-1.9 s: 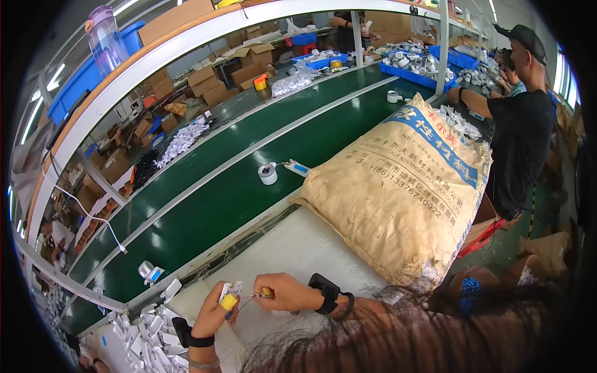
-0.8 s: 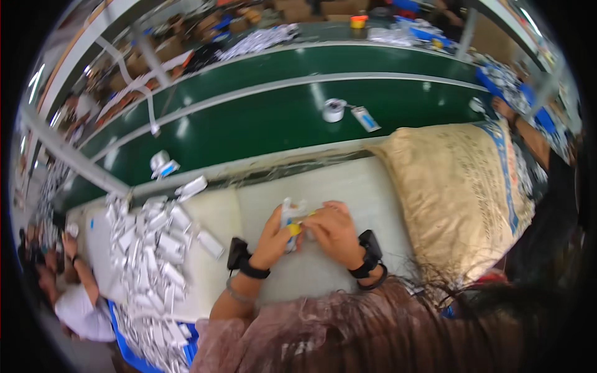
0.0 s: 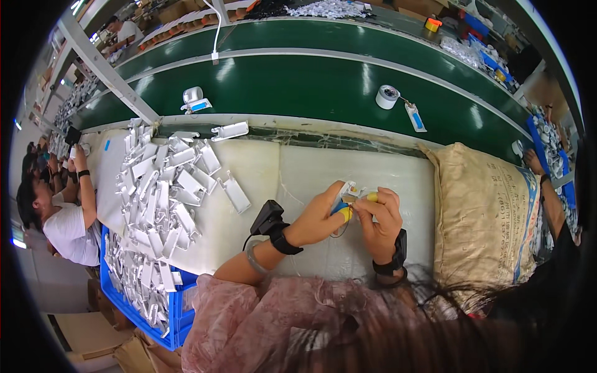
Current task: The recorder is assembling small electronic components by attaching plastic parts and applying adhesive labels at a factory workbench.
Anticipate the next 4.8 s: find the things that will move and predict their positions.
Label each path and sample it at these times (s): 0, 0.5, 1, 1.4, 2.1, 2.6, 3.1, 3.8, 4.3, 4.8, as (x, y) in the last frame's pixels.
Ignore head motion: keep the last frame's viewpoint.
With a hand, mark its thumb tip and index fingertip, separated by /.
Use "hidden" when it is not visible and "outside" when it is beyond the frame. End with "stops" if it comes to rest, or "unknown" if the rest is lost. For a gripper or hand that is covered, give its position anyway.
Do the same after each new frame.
white handheld fan with blue battery: (346, 200) (348, 201) (339, 201) (333, 197) (332, 178) (335, 179) (329, 188) stops
left hand: (347, 212)/(353, 197) (345, 210)/(355, 200) (338, 202)/(346, 195) (335, 198)/(340, 192) (316, 165)/(327, 172) (320, 168)/(329, 176) (317, 176)/(327, 184) stops
right hand: (358, 206)/(360, 202) (358, 207)/(361, 203) (351, 206)/(355, 202) (342, 206)/(346, 199) (456, 142)/(477, 139) (520, 173)/(536, 174) (527, 176)/(545, 168) (528, 170)/(544, 163) (526, 174)/(538, 162) (527, 181)/(537, 172)

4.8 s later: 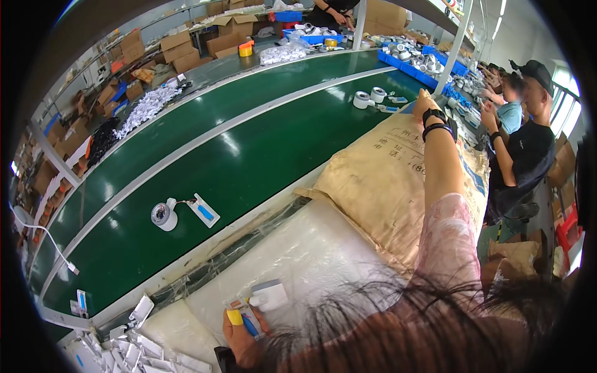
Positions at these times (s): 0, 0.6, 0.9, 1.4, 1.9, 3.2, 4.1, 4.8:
right hand: (419, 110)/(421, 92) (389, 93)/(382, 88) (375, 105)/(376, 105) (361, 108)/(362, 109) (165, 237)/(174, 212) (430, 107)/(435, 86) stops

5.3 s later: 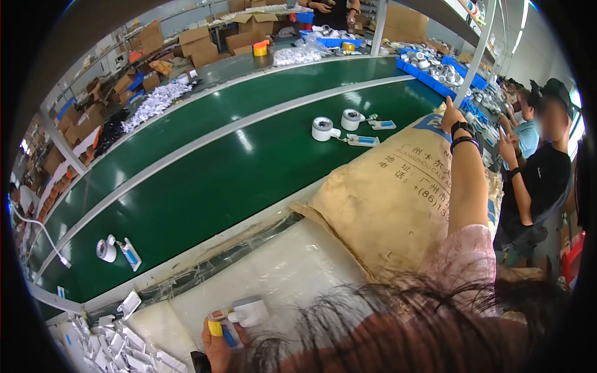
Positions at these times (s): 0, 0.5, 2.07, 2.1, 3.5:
white handheld fan with blue battery: (234, 321) (234, 321) (225, 334) (220, 339) (193, 371)
left hand: (215, 324)/(225, 315) (219, 327)/(230, 319) (227, 312)/(237, 308) (226, 313)/(236, 307) (259, 328)/(253, 312)
right hand: (446, 120)/(448, 96) (444, 126)/(444, 94) (396, 112)/(393, 106) (383, 115)/(380, 109) (269, 325)/(255, 325)

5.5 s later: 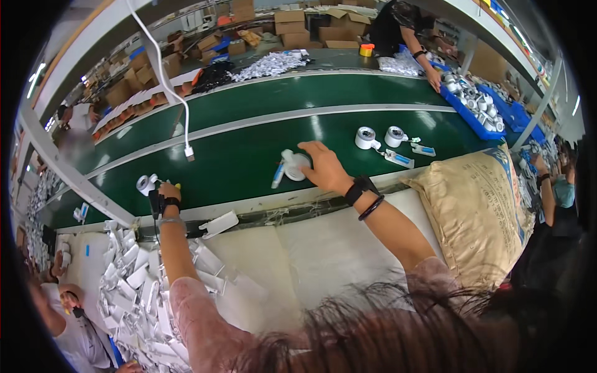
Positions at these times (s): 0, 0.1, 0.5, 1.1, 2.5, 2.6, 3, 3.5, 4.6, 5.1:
white handheld fan with blue battery: (290, 167) (232, 171) stops
white handheld fan with blue battery: (154, 186) (150, 186) (177, 170) (305, 216) (284, 267) (284, 267) (284, 267) (265, 269) (327, 312) (310, 293)
white handheld fan with blue battery: (376, 145) (376, 145) (376, 145) (362, 146) (301, 261) stops
white handheld fan with blue battery: (404, 140) (404, 140) (404, 145) (375, 138) (305, 224) stops
blue bin of white fans: (472, 104) (472, 104) (472, 104) (472, 104) (352, 128) (352, 132) (352, 136) (346, 139) stops
left hand: (175, 181)/(167, 184) (168, 184)/(161, 183) (180, 161)/(182, 167) (280, 213)/(281, 199) (255, 268)/(258, 256) (250, 241)/(251, 229) (289, 181)/(288, 169) (277, 262)/(263, 250) (310, 270)/(312, 254) (323, 286)/(320, 267)
right hand: (309, 164)/(309, 150) (317, 158)/(320, 135) (411, 149)/(413, 143) (359, 166)/(364, 149) (403, 150)/(413, 137) (402, 151)/(414, 141) (401, 158)/(412, 142) (295, 241)/(278, 239) (342, 267)/(341, 261) (338, 277)/(337, 274)

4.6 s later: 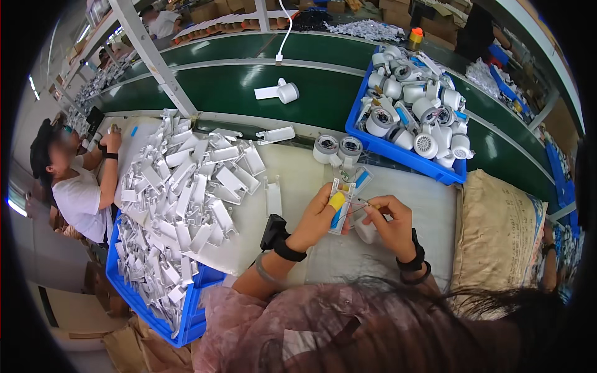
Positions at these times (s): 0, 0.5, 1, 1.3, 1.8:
white handheld fan with blue battery: (347, 209) (338, 195) (339, 200) stops
left hand: (340, 199)/(347, 188) (344, 220)/(349, 201) (344, 226)/(350, 207) (346, 229)/(348, 206) (344, 231)/(349, 209)
right hand: (367, 211)/(368, 205) (359, 220)/(360, 215) stops

